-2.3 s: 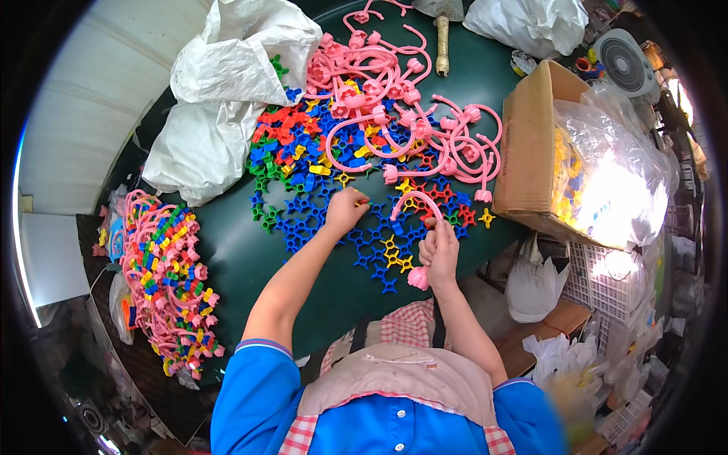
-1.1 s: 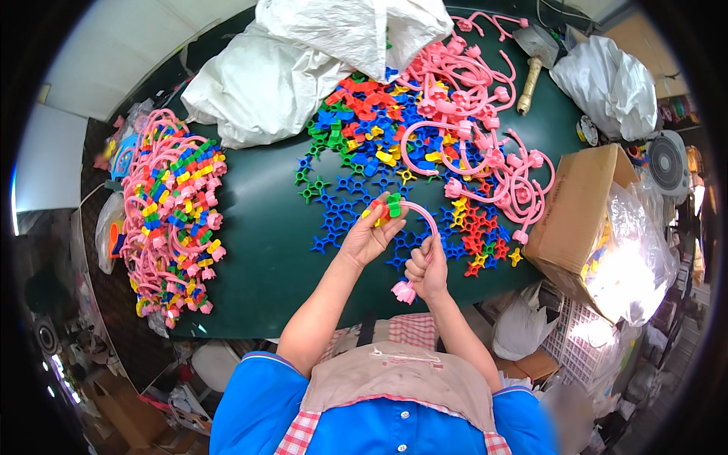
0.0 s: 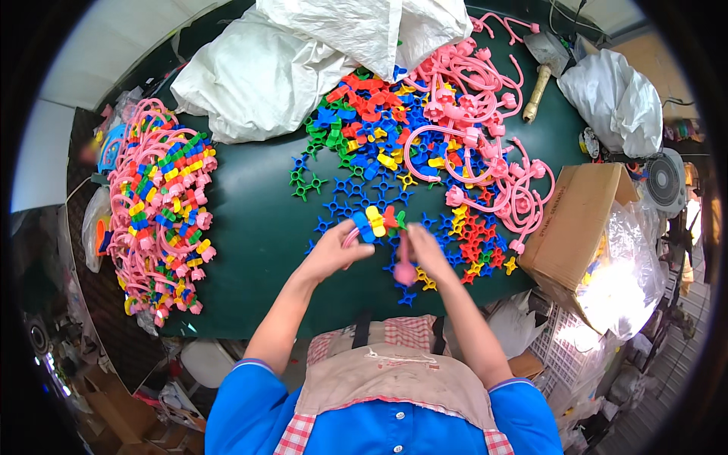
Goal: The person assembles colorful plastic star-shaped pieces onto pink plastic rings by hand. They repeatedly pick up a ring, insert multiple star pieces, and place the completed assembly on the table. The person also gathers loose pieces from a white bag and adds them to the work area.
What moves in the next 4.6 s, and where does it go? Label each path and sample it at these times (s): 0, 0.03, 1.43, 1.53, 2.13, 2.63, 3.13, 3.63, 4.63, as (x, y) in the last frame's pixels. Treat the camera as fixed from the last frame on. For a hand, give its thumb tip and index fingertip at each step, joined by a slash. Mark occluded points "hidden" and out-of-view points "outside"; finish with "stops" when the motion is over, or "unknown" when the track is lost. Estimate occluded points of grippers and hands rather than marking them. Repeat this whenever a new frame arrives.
pink plastic ring with flower end: (398, 231) (389, 237) (262, 282) stops
pink plastic ring with flower end: (414, 133) (414, 133) (471, 188) (497, 186) (473, 213) (499, 247) (475, 237) (507, 261) (483, 248)
blue star piece: (363, 227) (362, 235) (275, 290) stops
green star piece: hidden hidden hidden hidden (409, 212) (416, 220) (422, 227) (428, 227) (441, 226)
left hand: (366, 247)/(360, 219) (367, 261)/(359, 219) (384, 194)/(387, 182) (422, 191)/(426, 185) (407, 210)/(410, 204) (421, 226)/(429, 220) (430, 224)/(431, 217) (439, 232)/(451, 222) (450, 224)/(454, 218)
right hand: (407, 220)/(406, 230) (407, 216)/(408, 219) (459, 209)/(468, 197) (481, 206)/(487, 191) (483, 233)/(470, 252) (504, 267)/(487, 280) (483, 255)/(467, 271) (511, 280)/(495, 292) (491, 264)/(475, 279)

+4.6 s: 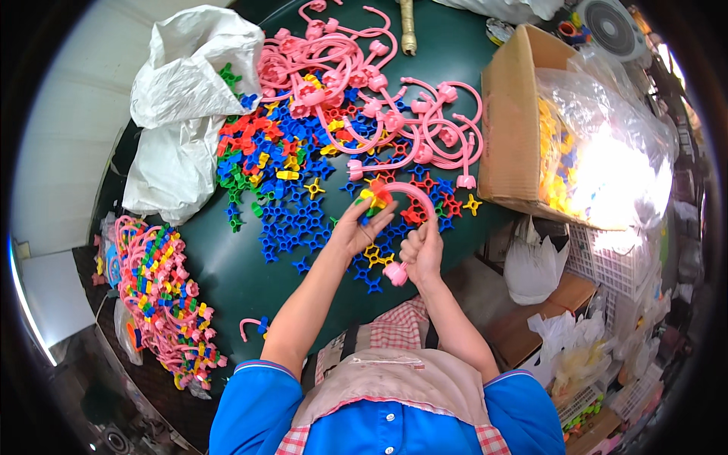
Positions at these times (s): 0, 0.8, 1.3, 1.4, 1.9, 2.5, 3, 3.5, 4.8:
pink plastic ring with flower end: (427, 202) (263, 318) (248, 321) (248, 321) (248, 321) (248, 321) (248, 321) (248, 321) hidden
pink plastic ring with flower end: hidden hidden (447, 121) (454, 129) (467, 139) (446, 236) (464, 287) (483, 261) (292, 301)
green star piece: hidden (344, 222) (346, 219) (346, 219) (347, 216) (364, 236) (431, 274) (454, 232) (313, 317)
blue star piece: hidden hidden hidden hidden hidden (374, 235) (443, 270) (467, 235) (313, 325)
yellow star piece: hidden (370, 244) (370, 244) (370, 244) (370, 244) (385, 238) (457, 272) (480, 249) (314, 331)
left hand: (369, 199)/(377, 190) (252, 313)/(246, 304) (343, 215)/(345, 212) (357, 220)/(360, 218) (355, 224)/(357, 213) (382, 238)/(384, 230) (439, 261)/(452, 248) (424, 237)/(422, 231) (284, 305)/(285, 295)
right hand: (436, 216)/(426, 240) (391, 151)/(393, 163) (452, 140)/(441, 137) (458, 151)/(449, 147) (472, 169)/(464, 157) (457, 250)/(444, 271) (461, 301)/(446, 317) (485, 271)/(469, 286) (424, 164)/(423, 174)

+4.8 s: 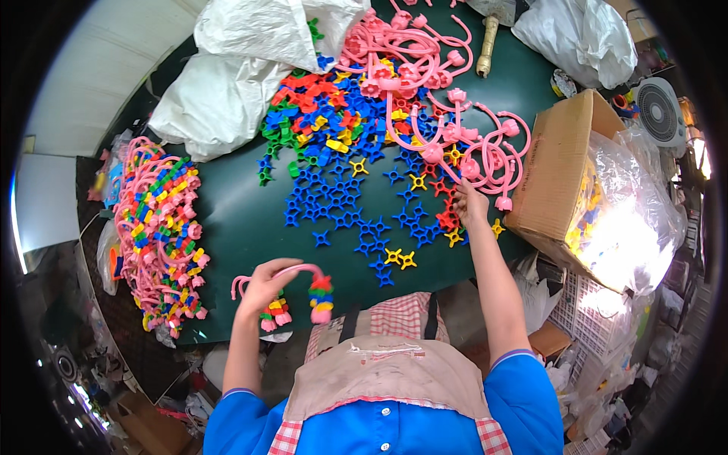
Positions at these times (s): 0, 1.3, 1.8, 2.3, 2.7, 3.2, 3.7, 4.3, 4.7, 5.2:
pink plastic ring with flower end: (313, 271) (266, 288) hidden hidden hidden hidden hidden hidden hidden hidden
pink plastic ring with flower end: (453, 173) (479, 264) (463, 241) (478, 265) (476, 273) (475, 266) (478, 245) (436, 227) (347, 255) (257, 280)
pink plastic ring with flower end: hidden hidden hidden hidden hidden hidden (536, 166) (536, 166) (536, 166) (526, 120)
yellow star piece: hidden (456, 235) (409, 201) hidden hidden hidden hidden (405, 212) (343, 249) hidden
green star piece: hidden hidden (467, 208) (467, 208) hidden hidden hidden (419, 213) (356, 252) hidden
red star piece: hidden hidden hidden hidden hidden hidden hidden (438, 232) (354, 265) hidden
blue star piece: hidden hidden hidden hidden hidden hidden hidden (389, 217) (319, 258) hidden
left hand: (297, 273)/(300, 263) (453, 230)/(456, 226) (405, 206)/(412, 199) (392, 209)/(399, 208) (459, 212)/(467, 210) (452, 220)/(458, 216) (411, 204)/(421, 196) (394, 217)/(407, 193) (336, 279)/(310, 224) (301, 250)/(301, 237)
right hand: (463, 178)/(457, 187) (479, 275)/(474, 271) (464, 249)/(457, 245) (478, 276)/(472, 270) (475, 283)/(470, 278) (476, 274)/(469, 269) (480, 255)/(470, 252) (442, 239)/(428, 252) (498, 186)/(494, 193) (522, 132)/(518, 125)

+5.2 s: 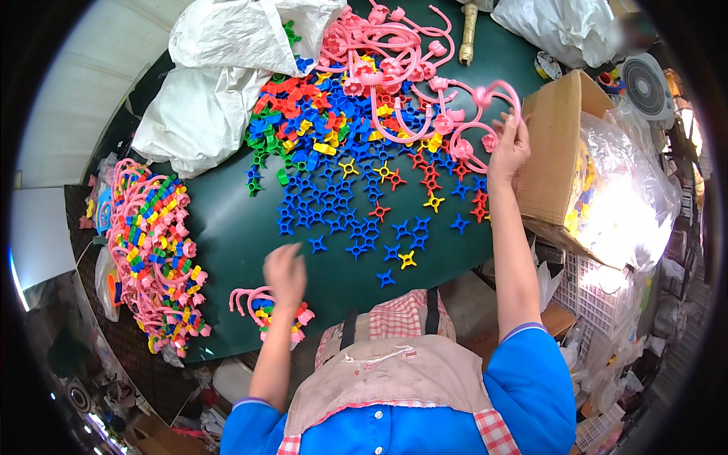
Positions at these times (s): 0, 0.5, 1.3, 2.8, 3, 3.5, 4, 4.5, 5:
pink plastic ring with flower end: (515, 105) (460, 229) (492, 236) (376, 173) (399, 181) (319, 250) (269, 293) hidden hidden
pink plastic ring with flower end: hidden hidden hidden (508, 104) (508, 104) (508, 104) (473, 97) (459, 267) (448, 260)
blue star piece: hidden hidden hidden (387, 187) (408, 194) hidden hidden hidden hidden
yellow star piece: hidden hidden hidden (346, 166) (362, 175) hidden hidden hidden hidden
red star piece: hidden hidden hidden (336, 171) (351, 181) (338, 240) hidden hidden hidden
green star piece: hidden hidden hidden (320, 188) (332, 195) (329, 244) hidden hidden hidden
left hand: (298, 258)/(297, 245) (376, 216)/(381, 211) (453, 197)/(457, 195) (320, 193)/(324, 186) (333, 198)/(338, 194) (322, 276)/(307, 234) (297, 239)/(294, 226) (350, 173)/(359, 161) (339, 178)/(340, 171)
right hand: (512, 118)/(507, 111) (478, 230)/(478, 228) (490, 252)/(478, 251) (396, 193)/(386, 220) (417, 201)/(404, 226) (399, 154)/(390, 166) (457, 122)/(445, 123) (466, 261)/(455, 270) (454, 265)/(439, 267)

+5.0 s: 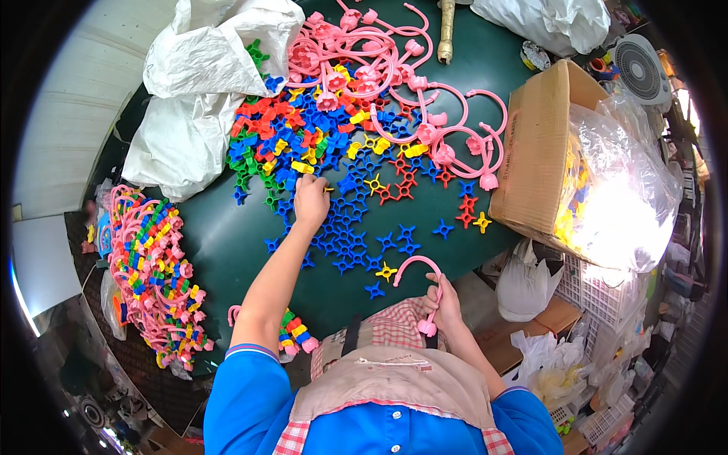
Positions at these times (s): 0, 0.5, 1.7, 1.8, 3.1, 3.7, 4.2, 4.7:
pink plastic ring with flower end: (437, 271) (451, 264) (377, 225) (376, 220) (281, 306) (281, 306) hidden hidden
pink plastic ring with flower end: hidden hidden hidden hidden (464, 111) (451, 241) (444, 231) (443, 220)
blue star piece: hidden hidden (399, 233) (400, 228) (328, 316) stops
red star piece: hidden (390, 196) (388, 223) (388, 219) (319, 310) stops
yellow star piece: (328, 189) hidden (371, 221) (371, 216) (309, 306) stops
green star piece: hidden hidden hidden hidden hidden hidden (303, 195) (325, 203)
left hand: (324, 192)/(325, 185) (384, 200)/(388, 196) (284, 204)/(281, 191) (279, 204)/(276, 192) (270, 294)/(267, 285) (313, 193)/(305, 183) (305, 206)/(308, 192) (319, 189)/(323, 182)
right hand: (443, 275)/(428, 276) (456, 272)/(441, 270) (399, 240)/(396, 260) (400, 233)/(396, 253) (469, 120)/(471, 113) (453, 247)/(445, 251) (447, 239)/(437, 243) (448, 231)/(434, 225)

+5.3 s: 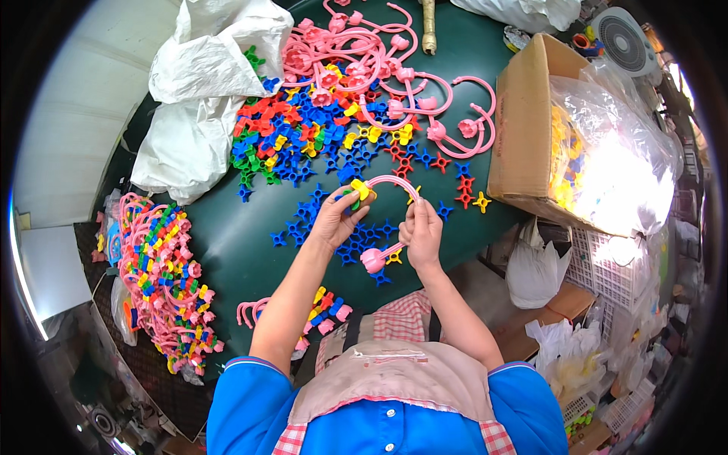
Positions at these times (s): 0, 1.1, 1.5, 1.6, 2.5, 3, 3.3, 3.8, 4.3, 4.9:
pink plastic ring with flower end: (411, 191) (403, 222) (269, 283) (272, 304) (284, 299) hidden hidden hidden hidden hidden
pink plastic ring with flower end: (494, 100) (494, 100) (489, 97) (490, 97) (476, 92) (459, 77) (478, 134) (424, 78) (426, 63) (404, 163)
pink plastic hook with flower end: hidden hidden hidden hidden (430, 107) (421, 100) (444, 62) (444, 62) (424, 113) (364, 249)
green star piece: (354, 200) (393, 210) (283, 309) (294, 329) hidden hidden hidden hidden hidden hidden
yellow star piece: (361, 189) (404, 213) (282, 327) (295, 339) hidden hidden hidden hidden hidden hidden
blue star piece: (344, 198) (380, 211) hidden hidden hidden hidden hidden hidden hidden hidden
red star piece: hidden (369, 214) (281, 296) hidden hidden hidden hidden hidden hidden hidden
blue star piece: hidden hidden hidden (378, 279) (377, 239) (391, 212) (385, 203) (377, 189) (369, 175) (344, 189)
red star piece: hidden hidden hidden hidden (408, 170) (408, 170) (408, 170) (392, 176) (377, 182) (354, 176)
left hand: (352, 192)/(355, 183) (373, 200)/(366, 190) (252, 295)/(258, 282) (256, 311)/(262, 300) (377, 255)/(383, 249) (388, 223)/(395, 212) (419, 234)/(424, 230) (402, 181)/(409, 175) (377, 181)/(377, 175) (346, 179)/(354, 172)
right hand: (423, 201)/(412, 217) (419, 195)/(415, 200) (466, 146)/(467, 139) (466, 135)/(467, 128) (450, 134)/(461, 124) (443, 110)/(450, 105) (467, 121)/(462, 112) (441, 102)/(440, 97) (431, 92)/(433, 85) (421, 172)/(417, 200)

